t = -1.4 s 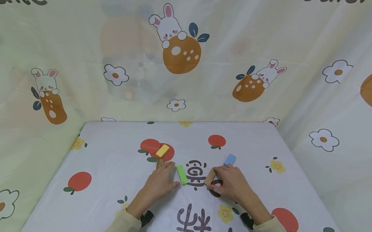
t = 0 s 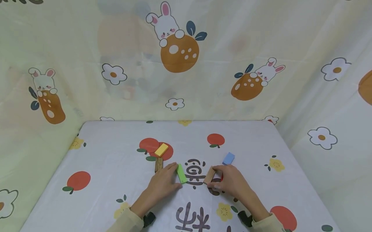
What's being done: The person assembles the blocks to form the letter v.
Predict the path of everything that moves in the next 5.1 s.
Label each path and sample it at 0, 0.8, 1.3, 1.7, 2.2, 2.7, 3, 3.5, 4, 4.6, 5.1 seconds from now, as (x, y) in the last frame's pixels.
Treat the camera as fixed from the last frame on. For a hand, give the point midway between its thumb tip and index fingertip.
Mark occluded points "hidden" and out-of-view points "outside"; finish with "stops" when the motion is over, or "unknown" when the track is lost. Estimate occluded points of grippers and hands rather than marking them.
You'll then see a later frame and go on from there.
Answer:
light wooden block: (209, 175) (210, 175) (209, 175) (207, 172) (205, 169) (203, 168) (202, 169) (198, 170) stops
left hand: (187, 173) (187, 173) (186, 172) (188, 171) (190, 169) stops
right hand: (216, 175) (216, 175) (215, 174) (212, 172) (212, 169) (210, 167) (209, 168) (205, 170) stops

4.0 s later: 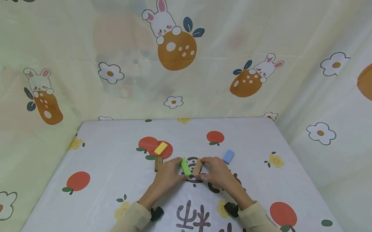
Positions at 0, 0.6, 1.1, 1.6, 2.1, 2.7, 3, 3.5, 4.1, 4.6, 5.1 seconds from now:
left hand: (191, 165) (191, 166) (192, 166) (191, 166) (191, 166) (193, 164) (191, 160) (199, 173) (198, 178) (199, 181) unknown
right hand: (204, 167) (204, 167) (204, 167) (204, 167) (203, 166) (203, 166) (204, 163) (221, 153) (232, 156) stops

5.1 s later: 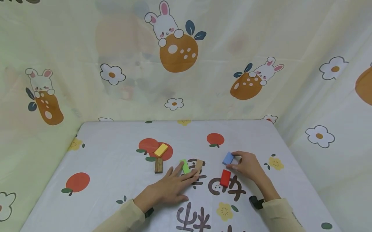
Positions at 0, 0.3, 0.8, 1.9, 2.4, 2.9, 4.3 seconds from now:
blue block: (228, 159) (228, 158) (227, 157) (215, 153) (212, 154) (209, 152) (202, 153)
right hand: (234, 159) (234, 159) (233, 158) (222, 154) (219, 154) (215, 153) (209, 153)

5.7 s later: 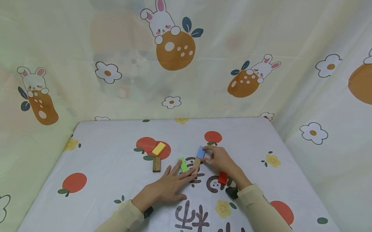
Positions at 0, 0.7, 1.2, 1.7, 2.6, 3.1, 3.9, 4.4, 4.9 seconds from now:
red block: (223, 178) (223, 178) (223, 178) (223, 178) (223, 175) (223, 175) (223, 175) (223, 173) (222, 165)
right hand: (208, 153) (208, 153) (208, 154) (214, 156) (225, 173) (226, 175) (229, 176) (229, 174) (228, 166)

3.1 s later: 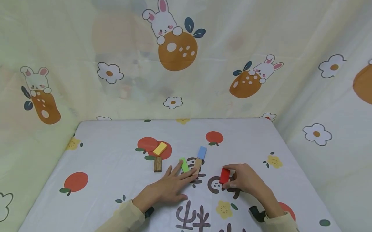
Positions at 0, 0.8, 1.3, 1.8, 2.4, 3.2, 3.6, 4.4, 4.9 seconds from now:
red block: (224, 176) (224, 176) (225, 174) (223, 166) (221, 157) (219, 150) (219, 148) (216, 146) (213, 143)
right hand: (227, 175) (230, 176) (230, 174) (230, 166) (228, 157) (227, 150) (226, 148) (223, 146) (220, 143)

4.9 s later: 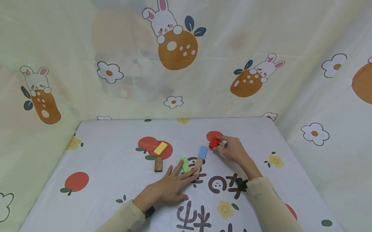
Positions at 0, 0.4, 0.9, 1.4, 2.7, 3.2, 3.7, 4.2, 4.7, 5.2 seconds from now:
red block: (214, 142) (209, 141) stops
right hand: (221, 143) (216, 141) (214, 140) (213, 141) (213, 142) (213, 142) (213, 142) (213, 142) (211, 147) (206, 157)

